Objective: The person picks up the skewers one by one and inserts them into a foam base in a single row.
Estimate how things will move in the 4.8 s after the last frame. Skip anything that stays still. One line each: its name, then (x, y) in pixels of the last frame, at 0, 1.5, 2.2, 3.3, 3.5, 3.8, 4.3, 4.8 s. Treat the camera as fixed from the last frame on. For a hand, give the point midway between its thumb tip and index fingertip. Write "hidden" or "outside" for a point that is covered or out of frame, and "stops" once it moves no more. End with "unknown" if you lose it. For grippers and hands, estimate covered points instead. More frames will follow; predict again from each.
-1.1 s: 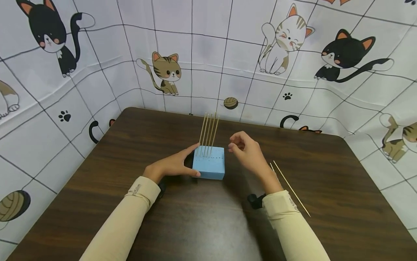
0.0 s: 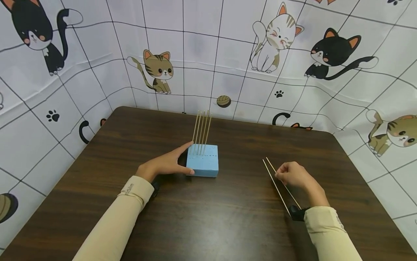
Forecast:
thin wooden skewer: (277, 188) (279, 166) (254, 146) (215, 128) (213, 129) (211, 131) (210, 133) (211, 134)
right hand: (273, 176) (272, 158) (250, 143) (212, 126) (211, 127) (210, 128) (208, 132) (208, 133)

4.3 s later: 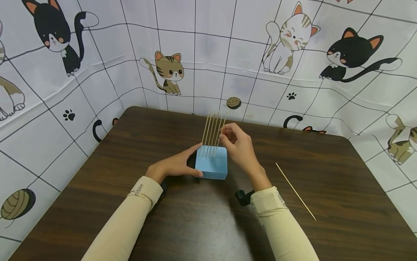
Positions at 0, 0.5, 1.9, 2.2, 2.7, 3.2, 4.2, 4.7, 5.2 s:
thin wooden skewer: (296, 191) (296, 191) (296, 191) (296, 191) (296, 191) (296, 192) (287, 171) (261, 150) (242, 138)
right hand: (218, 134) (218, 135) (270, 156) (281, 167) (288, 181) (288, 187) (277, 163) (256, 145) (239, 136)

